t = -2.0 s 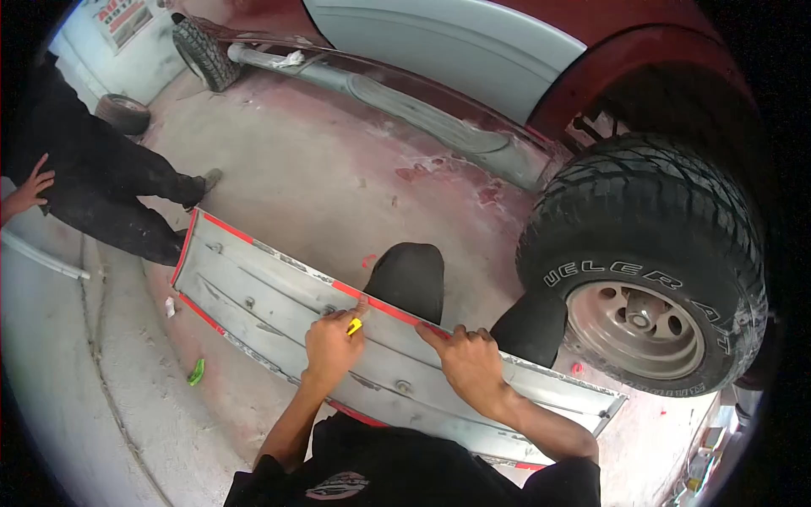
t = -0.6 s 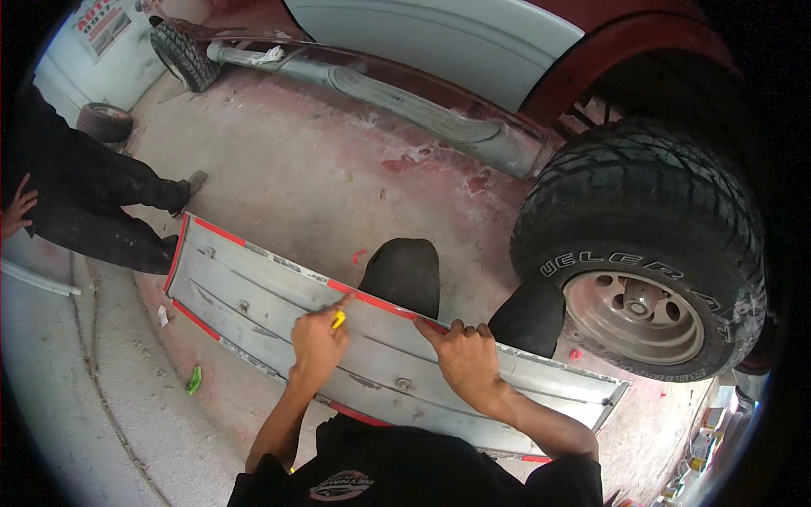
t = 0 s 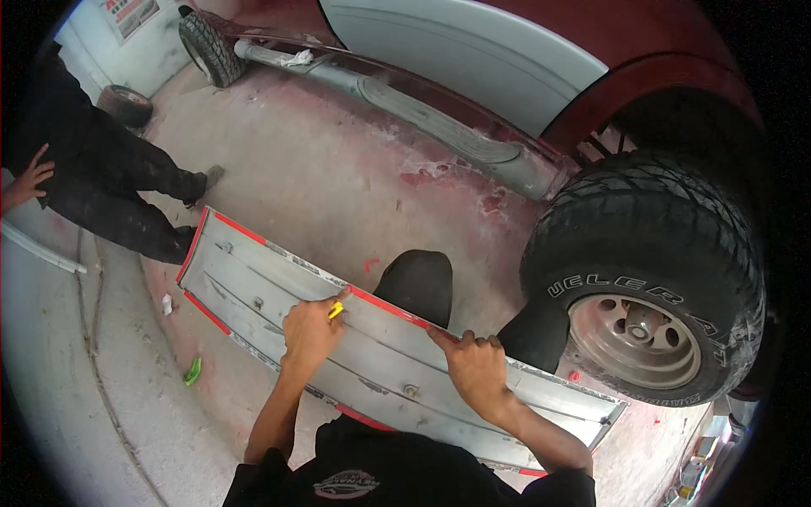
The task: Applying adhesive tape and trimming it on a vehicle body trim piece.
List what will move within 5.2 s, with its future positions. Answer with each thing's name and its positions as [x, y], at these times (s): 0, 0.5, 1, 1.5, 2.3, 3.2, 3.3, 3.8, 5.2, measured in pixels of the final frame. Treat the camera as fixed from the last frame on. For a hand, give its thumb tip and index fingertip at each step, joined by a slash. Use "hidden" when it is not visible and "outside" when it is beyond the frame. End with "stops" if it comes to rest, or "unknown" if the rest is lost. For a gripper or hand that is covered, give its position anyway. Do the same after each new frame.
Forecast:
long silver body trim panel: [380, 368] [383, 368] [384, 370] [384, 369] [387, 368] [446, 395] [450, 396] [486, 406] [503, 410]
yellow utility knife: [336, 309] [408, 343] hidden hidden [401, 340] [405, 315] [422, 323] [528, 371] [557, 364]
roll of red-backed adhesive tape: hidden hidden hidden hidden hidden [579, 344] [593, 347] [566, 369] hidden
red tape backing strip: [392, 309] [394, 309] [393, 309] [392, 309] [393, 309] [373, 311] [388, 317] [410, 331] [450, 352]
left hand: [335, 318]/[342, 290] [413, 347]/[409, 337] [422, 349]/[415, 347] [422, 349]/[418, 345] [413, 339]/[408, 326] [423, 314]/[420, 307] [450, 327]/[445, 321] [542, 370]/[556, 358] [567, 388]/[576, 382]
right hand: [459, 352]/[432, 329] [457, 354]/[438, 331] [456, 358]/[438, 332] [453, 358]/[438, 335] [454, 354]/[438, 331] [571, 356]/[579, 334] [585, 361]/[591, 340] [565, 367]/[567, 355] [595, 385]/[601, 384]

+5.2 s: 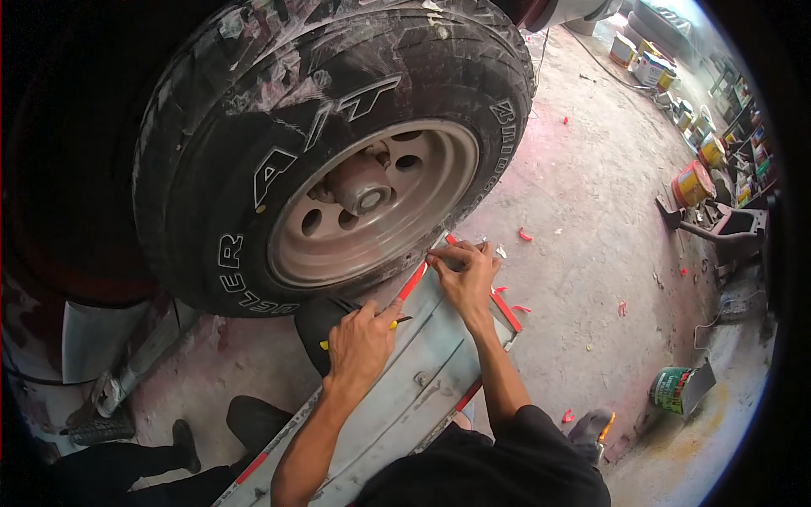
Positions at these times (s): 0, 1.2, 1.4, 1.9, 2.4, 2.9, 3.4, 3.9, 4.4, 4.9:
yellow utility knife: [355, 335] [339, 336] [341, 336] [339, 337] [341, 334] [343, 336] [344, 352] [316, 382] [317, 378] [307, 381]
red tape backing strip: [251, 468] [250, 484] [249, 485] [253, 482] [252, 484] [252, 485] [250, 485] [251, 485] [251, 483] [258, 481]
left hand: [397, 322]/[398, 305] [376, 319]/[376, 308] [378, 319]/[374, 314] [377, 322]/[375, 319] [377, 319]/[374, 319] [376, 320]/[378, 309] [361, 345]/[352, 325] [351, 366]/[353, 346] [349, 363]/[353, 347] [348, 359]/[349, 358]
right hand: [430, 262]/[434, 252] [412, 259]/[418, 238] [412, 261]/[417, 240] [395, 281]/[421, 232] [407, 255]/[435, 230] [415, 248]/[439, 226] [381, 294]/[391, 277] [382, 293]/[393, 277] [372, 314]/[382, 288] [356, 336]/[368, 308]

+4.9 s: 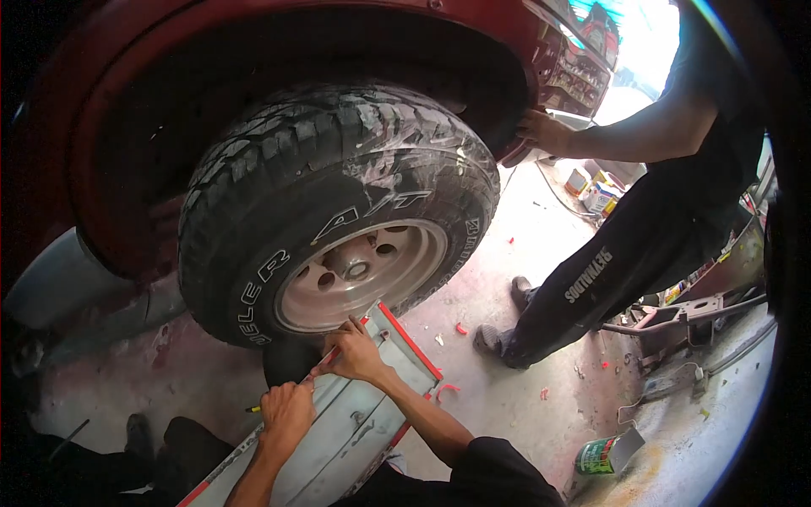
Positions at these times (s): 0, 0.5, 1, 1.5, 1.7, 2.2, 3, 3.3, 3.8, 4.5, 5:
long silver body trim panel: [323, 437] [321, 437] [320, 438] [315, 439] [315, 444] [308, 452] [319, 446] [316, 449] [310, 453] [307, 460] [256, 475]
yellow utility knife: [264, 407] [261, 407] [283, 400] [257, 407] [275, 413] hidden hidden hidden hidden [144, 424] [221, 472]
roll of red-backed adhesive tape: hidden hidden [299, 406] [294, 406] [294, 406] [298, 403] [295, 404] [296, 407] [305, 405] [158, 402] [239, 447]
red tape backing strip: [194, 493] [200, 488] [197, 488] [194, 495] [191, 493] [190, 491] [191, 486] [190, 486] [189, 490] [202, 481] [169, 496]
left hand: [307, 393]/[306, 394] [309, 392]/[306, 390] [300, 400]/[296, 386] [272, 414]/[261, 401] [278, 421]/[276, 404] [328, 395]/[319, 386] [325, 384]/[321, 377] [327, 389]/[320, 378] [304, 411]/[288, 391] [158, 412]/[148, 399] [236, 455]/[218, 443]
right hand: [315, 377]/[329, 357] [317, 378]/[329, 358] [316, 383]/[324, 363] [316, 381]/[308, 371] [327, 371]/[319, 362] [332, 369]/[329, 357] [333, 370]/[328, 360] [332, 371]/[327, 362] [333, 374]/[329, 363] [337, 374]/[333, 362] [290, 413]/[280, 390]

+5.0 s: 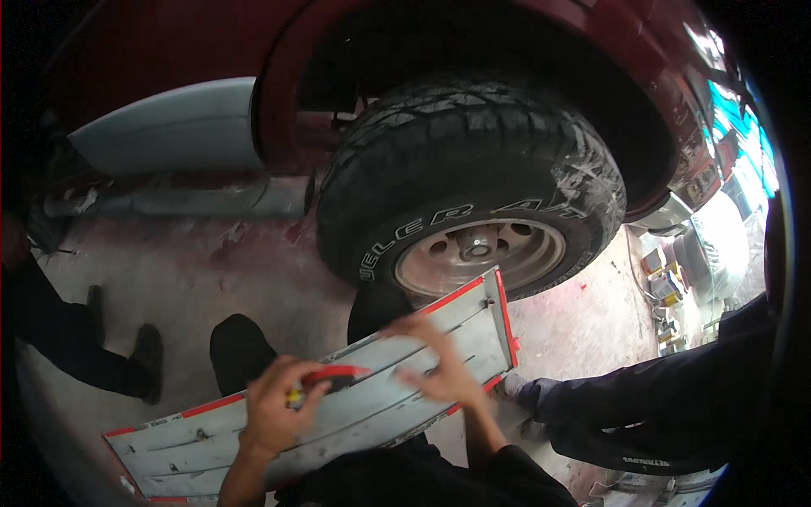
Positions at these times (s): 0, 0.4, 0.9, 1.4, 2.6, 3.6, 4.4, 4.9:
long silver body trim panel: [336, 413] [352, 401] [336, 411] [317, 423] [331, 447] stops
yellow utility knife: [294, 398] [268, 375] [301, 380] [356, 369] [269, 326] [274, 368] [262, 366] [262, 370]
roll of red-backed adhesive tape: [329, 379] [469, 310] [562, 113] [571, 118] stops
red tape backing strip: [213, 406] [207, 413] [219, 409] [239, 389] [277, 404] [271, 412] stops
left hand: [319, 385]/[311, 368] [289, 376]/[274, 362] [310, 383]/[302, 376] [356, 377]/[352, 368] [267, 333]/[262, 324] [317, 400]/[319, 395] [306, 395]/[304, 390] [308, 399]/[306, 394]
right hand: [401, 363]/[402, 338] [438, 326]/[441, 304] [559, 120]/[559, 99] [415, 356]/[414, 325] [427, 391]/[447, 379] [412, 388]/[431, 370] [406, 383]/[424, 364] [408, 385]/[425, 366]

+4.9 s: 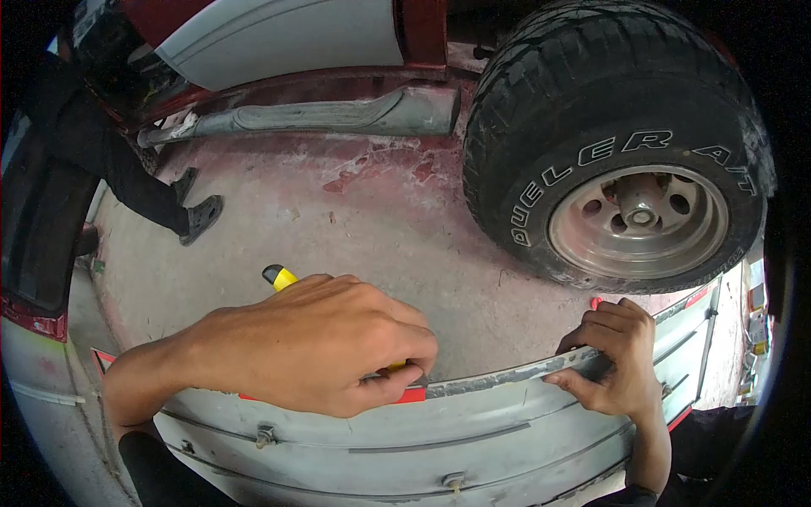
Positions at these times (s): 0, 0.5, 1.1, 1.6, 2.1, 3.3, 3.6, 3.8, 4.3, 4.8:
yellow utility knife: [340, 326] [340, 331] [317, 330] [309, 311] [310, 309] [311, 310] [309, 310] [309, 310] [307, 328] [287, 348]
red tape backing strip: [332, 401] hidden hidden [389, 398] [382, 398] [383, 399] [383, 399] [384, 400] [404, 399] [392, 398]
left hand: [404, 384]/[401, 375] [410, 389]/[407, 377] [377, 389]/[393, 383] [375, 391]/[412, 384] [359, 385]/[416, 384] [369, 391]/[419, 385] [377, 392]/[420, 384] [375, 395]/[418, 386] [368, 404]/[407, 393] [381, 395]/[403, 381]

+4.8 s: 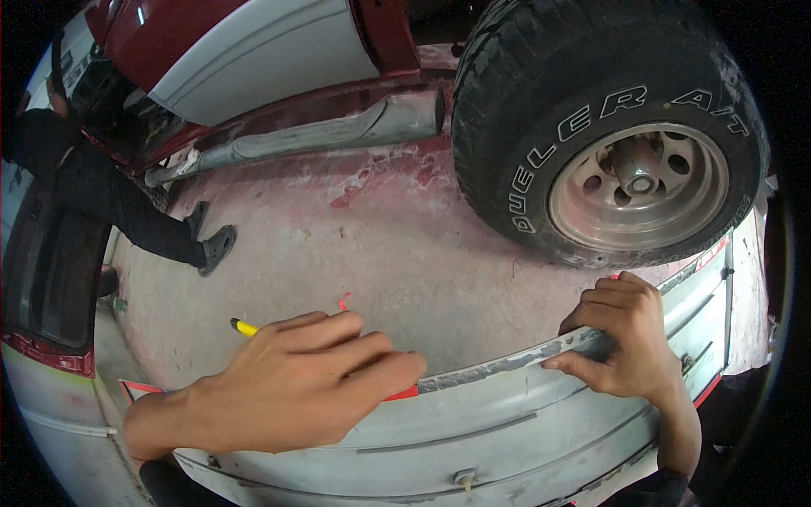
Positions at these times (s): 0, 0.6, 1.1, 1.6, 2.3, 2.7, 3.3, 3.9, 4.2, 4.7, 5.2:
long silver body trim panel: [426, 447] [425, 446] [426, 446] [429, 447] [426, 449] [421, 436] [431, 437] [422, 436] [448, 411] [421, 425] [452, 429]
yellow utility knife: [291, 351] [299, 341] [304, 330] [309, 333] [261, 350] [193, 394] [174, 393] [73, 339] [69, 325] [102, 315] [133, 306]
red tape backing strip: [400, 394] hidden hidden hidden [367, 403] [282, 399] [280, 398] [71, 293] [161, 351] stops
left hand: [384, 390]/[399, 374] [382, 397]/[394, 388] [376, 406]/[391, 383] [376, 402]/[391, 379] [338, 407]/[355, 403] [218, 415]/[213, 403] [198, 408]/[191, 399] [68, 305]/[70, 283] [85, 310]/[80, 317] unknown
right hand: [549, 365]/[579, 339] [543, 365]/[572, 336] [543, 367]/[572, 337] [544, 368]/[573, 338] [544, 367]/[576, 338] [553, 356]/[585, 330] [558, 361]/[573, 326] [509, 380]/[567, 345] [560, 342]/[590, 298] [495, 348]/[554, 308] [550, 363]/[606, 333]

